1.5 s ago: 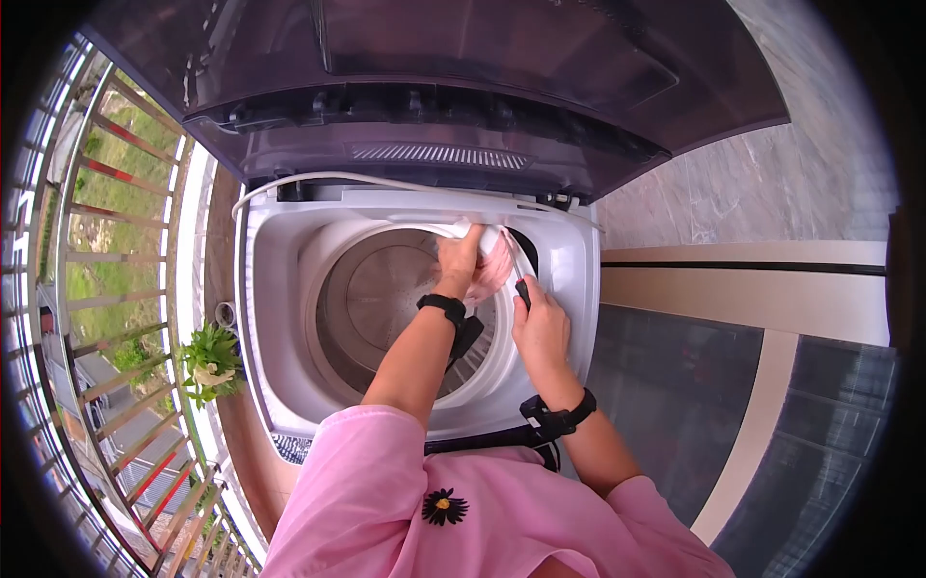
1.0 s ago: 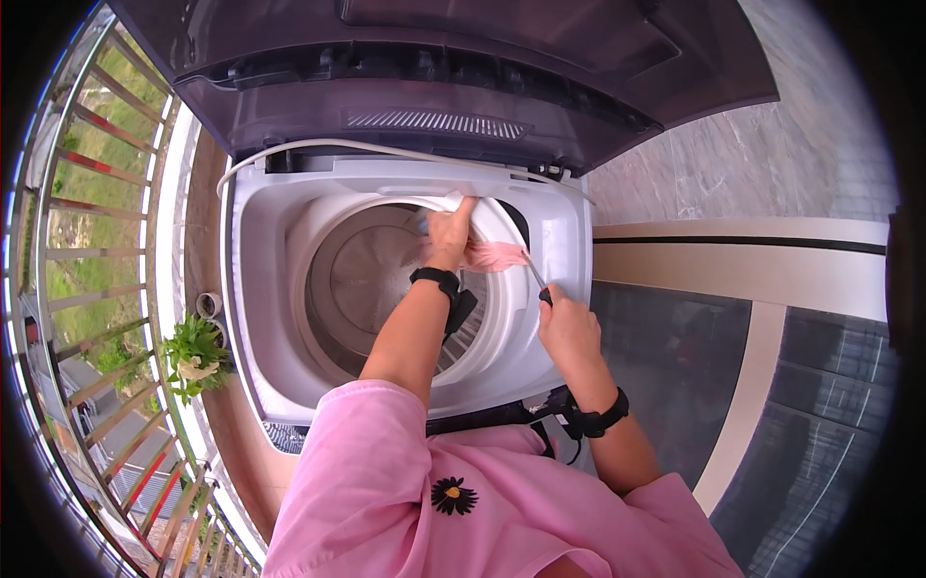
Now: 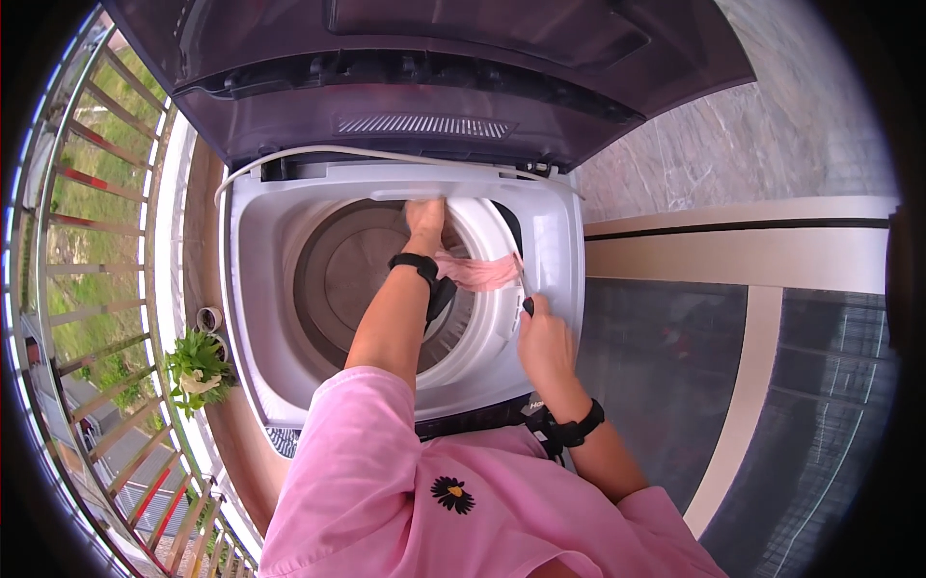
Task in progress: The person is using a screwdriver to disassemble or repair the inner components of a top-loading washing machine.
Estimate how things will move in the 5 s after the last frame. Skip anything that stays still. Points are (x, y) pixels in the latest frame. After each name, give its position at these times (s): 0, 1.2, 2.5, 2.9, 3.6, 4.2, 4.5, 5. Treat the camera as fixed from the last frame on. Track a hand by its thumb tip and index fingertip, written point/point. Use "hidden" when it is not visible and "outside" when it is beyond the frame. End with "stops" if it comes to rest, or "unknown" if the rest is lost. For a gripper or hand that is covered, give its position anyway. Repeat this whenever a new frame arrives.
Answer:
red and black screwdriver: (527, 301) (525, 307) (536, 338) (609, 313) (590, 316) (589, 342) (565, 300) (575, 282)
pink cloth: (480, 272) (475, 270) (476, 295) (480, 263) (430, 258) (420, 256) (414, 267) (409, 264)
left hand: (440, 188)/(429, 200) (434, 193)/(420, 207) (492, 308)/(474, 305) (482, 246)/(495, 250) (495, 233)/(493, 209) (480, 237)/(482, 204) (480, 244)/(484, 212) (473, 245)/(484, 209)
right hand: (522, 321)/(534, 310) (521, 322)/(531, 316) (534, 354)/(542, 340) (591, 332)/(588, 326) (578, 337)/(581, 329) (559, 356)/(567, 355) (549, 321)/(543, 292) (565, 310)/(569, 279)

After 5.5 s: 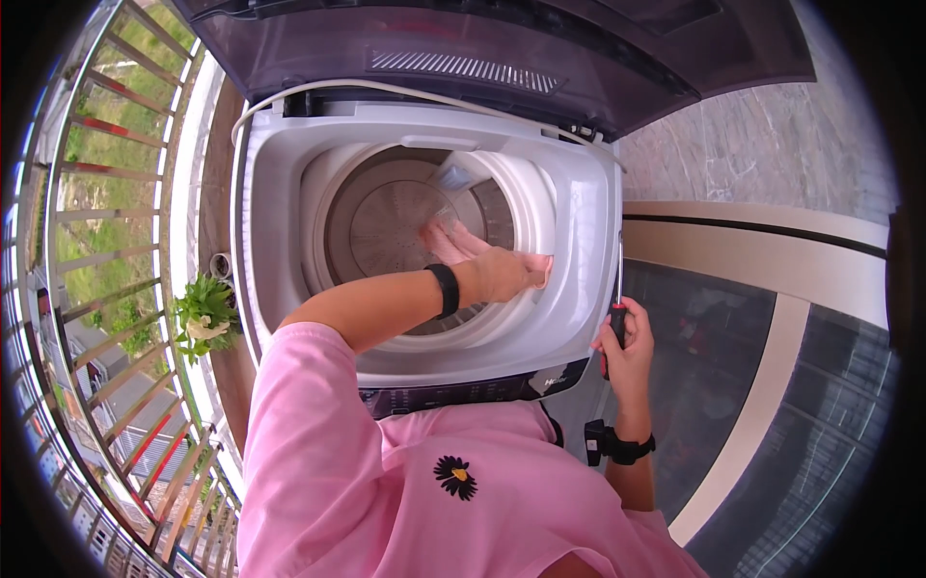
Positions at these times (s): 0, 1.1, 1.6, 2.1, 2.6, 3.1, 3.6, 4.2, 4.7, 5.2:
red and black screwdriver: (618, 309) (604, 326) (602, 344) (600, 347) (444, 409) (381, 443) (264, 394) (223, 394) (265, 326) (298, 232)
pink cloth: (462, 246) (483, 317) (445, 294) (461, 296) (468, 363) (445, 408) (465, 287) (342, 246) (334, 232) (341, 230)
left hand: (514, 284)/(544, 270) (505, 332)/(527, 331) (458, 296)/(457, 297) (426, 287)/(487, 252) (439, 368)/(466, 344) (344, 408)/(380, 364) (226, 378)/(256, 338) (199, 351)/(221, 339) (273, 274)/(290, 272) (326, 204)/(323, 218)
right hand: (603, 329)/(614, 304) (590, 346)/(603, 319) (583, 362)/(600, 337) (583, 369)/(598, 340) (488, 443)/(488, 407) (505, 400)/(503, 398) (479, 234)/(431, 236) (329, 265)/(336, 273) (323, 276)/(328, 280) (320, 272)/(336, 269)

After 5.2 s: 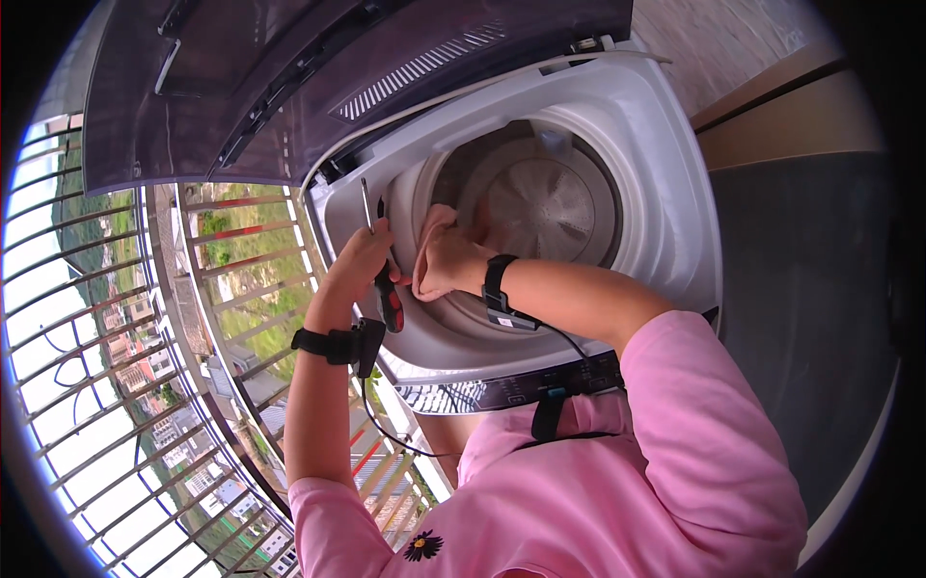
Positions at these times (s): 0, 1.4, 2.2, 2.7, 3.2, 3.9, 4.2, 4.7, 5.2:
red and black screwdriver: (379, 263) (373, 256) (372, 256) (376, 255) (378, 250) (382, 244) (380, 240) (383, 247) (388, 251)
pink cloth: (435, 243) (458, 263) (464, 263) (437, 253) (434, 209) (428, 188) (433, 251) (421, 209) (431, 215)
left hand: (391, 233)/(398, 243) (383, 234)/(396, 242) (384, 237)/(394, 246) (388, 229)/(395, 240) (387, 231)/(391, 243) (388, 232)/(394, 242) (388, 229)/(400, 228) (394, 206)/(396, 237) (404, 224)/(401, 226)
right hand: (430, 285)/(443, 278) (464, 306)/(466, 301) (459, 272)/(459, 282) (418, 285)/(423, 282) (414, 241)/(417, 240) (422, 216)/(425, 212) (437, 261)/(436, 263) (407, 247)/(392, 240) (387, 273)/(389, 254)

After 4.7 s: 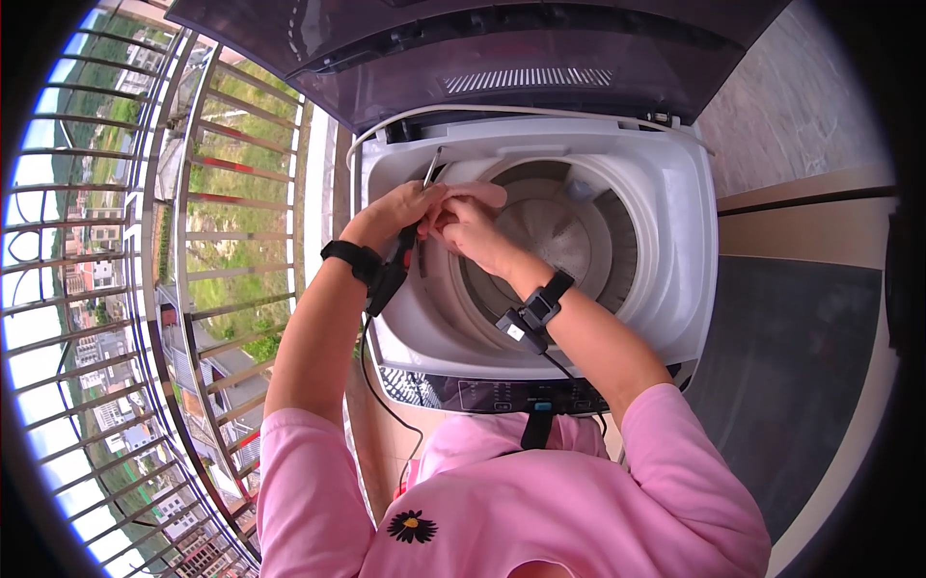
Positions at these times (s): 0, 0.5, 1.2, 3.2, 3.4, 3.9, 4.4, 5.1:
red and black screwdriver: (415, 224) (417, 230) (513, 247) (494, 201) (492, 197) (505, 195) (521, 190) (532, 185)
pink cloth: (466, 201) (464, 212) (454, 224) (483, 186) (475, 186) (483, 187) (485, 187) (494, 184)
left hand: (442, 189)/(431, 219) (437, 211)/(430, 211) (451, 185)/(436, 221) (445, 201)/(440, 212) (458, 208)/(425, 195) (479, 194)/(450, 196) (482, 197)/(476, 208) (487, 187)/(482, 204)
right hand: (439, 232)/(426, 220) (417, 249)/(424, 232) (514, 262)/(512, 247) (492, 219)/(498, 191) (499, 219)/(498, 190) (507, 217)/(509, 191) (524, 209)/(529, 186) (529, 202)/(533, 179)

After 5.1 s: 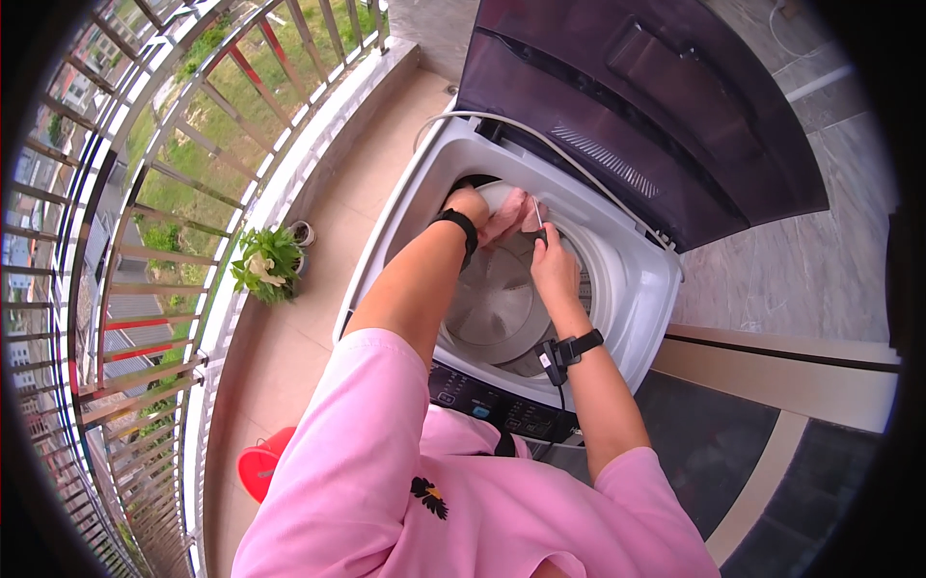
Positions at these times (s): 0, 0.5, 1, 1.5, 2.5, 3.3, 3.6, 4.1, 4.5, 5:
red and black screwdriver: (543, 233) (528, 224) (524, 217) (588, 254) (617, 302) (607, 275) (617, 275) (622, 274) (628, 280) (622, 282)
pink cloth: (514, 215) (506, 206) (508, 200) (549, 233) (573, 270) (566, 261) (574, 267) (583, 265) stops
left hand: (507, 214)/(493, 225) (487, 226)/(455, 178) (489, 219)/(492, 184) (480, 221)/(488, 179) (474, 223)/(490, 187) (467, 227)/(486, 187) (487, 224)/(497, 178) (554, 247)/(555, 207) (566, 238)/(572, 203) (564, 219)/(572, 197)
right hand: (535, 244)/(545, 228) (521, 236)/(532, 217) (516, 232)/(528, 209) (580, 265)/(597, 251) (609, 315)/(618, 302) (601, 280)/(611, 266) (610, 284)/(617, 271) (619, 286)/(624, 268) (624, 293)/(628, 275) (616, 293)/(623, 277)

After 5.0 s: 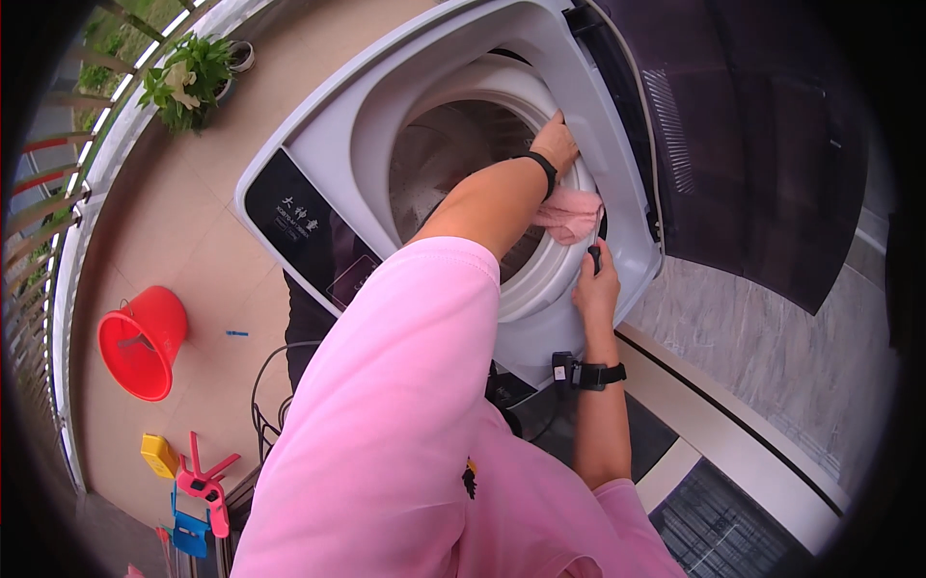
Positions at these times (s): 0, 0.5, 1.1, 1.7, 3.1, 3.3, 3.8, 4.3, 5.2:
red and black screwdriver: (595, 250) (601, 248) (599, 247) (606, 243) (600, 287) (601, 264) (596, 234) (603, 243) (594, 272)
pink cloth: (569, 215) (583, 210) (589, 207) (596, 213) (597, 229) (597, 214) (589, 206) (576, 208) (590, 208)
round washing machine tub: (485, 192) (499, 190) (509, 189) (512, 192) (520, 193) (523, 191) (500, 192) (482, 199) (499, 194)
left hand: (566, 158)/(583, 141) (575, 160)/(591, 142) (576, 173)/(593, 146) (585, 167)/(600, 145) (579, 168)/(592, 137) (582, 178)/(597, 142) (583, 164)/(597, 144) (571, 167)/(588, 149) (587, 194)/(591, 150)
right hand: (585, 258)/(595, 245) (595, 255)/(603, 240) (592, 257)/(603, 240) (601, 253)/(608, 242) (593, 293)/(601, 277) (596, 274)/(605, 256) (600, 223)/(604, 214) (601, 252)/(608, 237) (593, 273)/(599, 264)

